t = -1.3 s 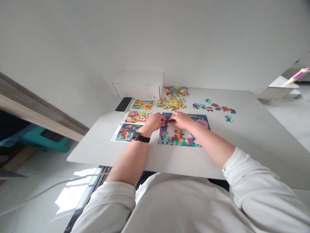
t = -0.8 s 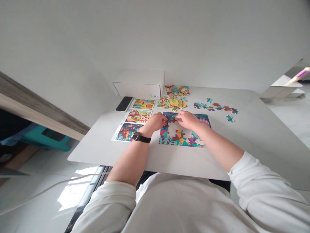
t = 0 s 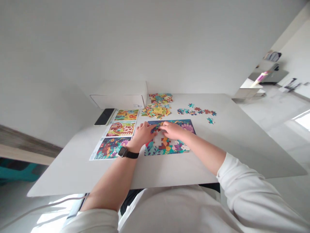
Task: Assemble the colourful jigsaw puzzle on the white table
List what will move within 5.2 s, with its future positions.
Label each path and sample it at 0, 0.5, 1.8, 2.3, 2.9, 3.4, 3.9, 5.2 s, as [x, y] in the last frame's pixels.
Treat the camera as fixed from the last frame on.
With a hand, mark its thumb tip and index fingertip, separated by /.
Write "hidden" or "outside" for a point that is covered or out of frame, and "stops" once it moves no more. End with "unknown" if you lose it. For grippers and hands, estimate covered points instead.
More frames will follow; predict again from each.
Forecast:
teal puzzle piece with pink and white marks: [211, 120] [211, 120] [209, 120] [192, 116] [168, 128] [169, 128] [169, 128] [172, 138]
left hand: [156, 133]/[156, 126] [159, 133]/[161, 129] [160, 130]/[162, 126] [160, 128]/[162, 122] [168, 128]/[165, 128] [168, 129]/[165, 130] [167, 129]/[164, 129] [170, 135]/[170, 134]
right hand: [164, 133]/[160, 131] [174, 125]/[170, 124] [208, 123]/[211, 123] [192, 117]/[195, 116] [170, 131]/[172, 128] [171, 131]/[171, 129] [172, 131]/[172, 129] [172, 140]/[174, 137]

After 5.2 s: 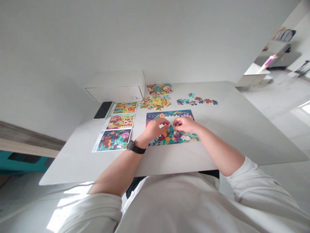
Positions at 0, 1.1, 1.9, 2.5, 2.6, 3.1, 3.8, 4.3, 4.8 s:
dark blue and orange puzzle piece: [193, 103] [193, 103] [193, 103] [193, 103] [193, 103] [194, 104] [195, 106] [174, 111] [168, 118]
left hand: [169, 126]/[169, 125] [169, 134]/[171, 131] [170, 135]/[171, 135] [166, 126]/[168, 127] [164, 123]/[166, 124] [159, 119]/[160, 122] [156, 115]/[156, 117] [158, 115]/[158, 115] [163, 119]/[163, 116]
right hand: [171, 131]/[173, 128] [174, 131]/[174, 129] [175, 134]/[174, 132] [184, 115]/[183, 112] [194, 109]/[192, 107] [195, 105]/[191, 99] [196, 105]/[196, 105] [176, 110]/[178, 111] [171, 119]/[172, 118]

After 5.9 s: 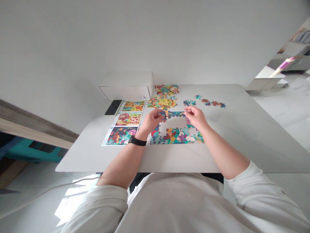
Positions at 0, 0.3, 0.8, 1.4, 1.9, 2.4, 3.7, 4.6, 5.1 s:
dark blue and orange puzzle piece: [166, 115] [173, 118] [186, 107] [177, 119] stops
left hand: [165, 118]/[164, 113] [170, 120]/[170, 115] [167, 118]/[166, 113] [170, 125]/[175, 122] [172, 127]/[177, 123] [172, 128]/[176, 123] [173, 127]/[175, 121] [164, 115]/[166, 116] [164, 115]/[166, 115]
right hand: [184, 113]/[183, 111] [177, 122]/[174, 116] [187, 112]/[186, 108] [180, 121]/[177, 118] [179, 122]/[176, 119] [179, 122]/[176, 119] [179, 125]/[176, 122] [195, 104]/[193, 100] [196, 104]/[195, 102]

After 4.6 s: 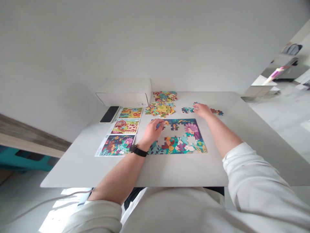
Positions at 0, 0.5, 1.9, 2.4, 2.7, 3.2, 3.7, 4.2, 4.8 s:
turquoise patterned puzzle piece: [190, 110] [194, 110] [173, 128] [172, 130] [171, 130] [171, 129] [172, 131] [173, 131] [173, 128]
left hand: [163, 123]/[164, 123] [163, 123]/[164, 123] [171, 128]/[169, 129] [169, 127]/[167, 130] [167, 123]/[168, 126] [169, 126]/[167, 128] [171, 129]/[170, 132] [167, 122]/[166, 128] [171, 130]/[168, 129]
right hand: [194, 110]/[192, 107] [194, 111]/[193, 109] [175, 128]/[175, 124] [174, 133]/[174, 129] [173, 134]/[175, 130] [173, 134]/[174, 133] [172, 134]/[173, 132] [174, 132]/[176, 130] [175, 126]/[177, 128]

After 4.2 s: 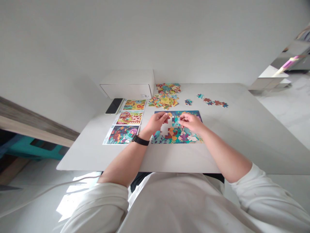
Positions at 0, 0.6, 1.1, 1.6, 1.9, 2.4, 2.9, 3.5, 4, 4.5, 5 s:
turquoise patterned puzzle piece: [176, 120] [176, 117] [160, 108] [160, 108] [163, 111] [171, 114] [178, 116] [182, 114] [184, 116] stops
left hand: [170, 113]/[169, 119] [174, 121]/[171, 120] [160, 110]/[157, 110] [160, 111]/[158, 111] [162, 113]/[160, 113] [170, 117]/[167, 117] [176, 120]/[173, 120] [177, 121]/[175, 120] [172, 122]/[173, 121] stops
right hand: [177, 123]/[179, 121] [178, 117]/[180, 119] [189, 108]/[189, 110] [192, 105]/[192, 107] [193, 106]/[192, 107] [188, 111]/[189, 107] [181, 121]/[179, 115] [186, 118]/[184, 111] [188, 122]/[186, 117] [187, 121]/[185, 116] [189, 119]/[188, 114]

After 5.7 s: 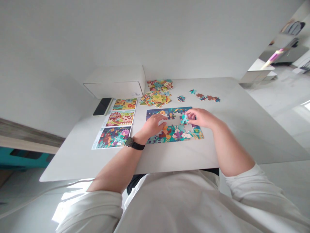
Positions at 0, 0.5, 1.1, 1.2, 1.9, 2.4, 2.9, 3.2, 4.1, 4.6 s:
turquoise patterned puzzle piece: [184, 119] [180, 120] [186, 115] [187, 114] [189, 114] [190, 116] [181, 114] [180, 113] [180, 116] [179, 116]
left hand: [165, 123]/[168, 120] [166, 124]/[169, 120] [166, 124]/[169, 120] [166, 124]/[169, 120] [166, 124]/[169, 121] [166, 124]/[169, 121] [177, 122]/[177, 113] [177, 118]/[179, 112] [176, 125]/[179, 124] [176, 125]/[179, 124]
right hand: [189, 122]/[185, 117] [185, 123]/[179, 117] [190, 118]/[185, 111] [191, 116]/[187, 112] [192, 115]/[190, 114] [194, 117]/[188, 113] [185, 117]/[182, 112] [182, 116]/[180, 110] [187, 111]/[185, 110] [185, 113]/[183, 112]

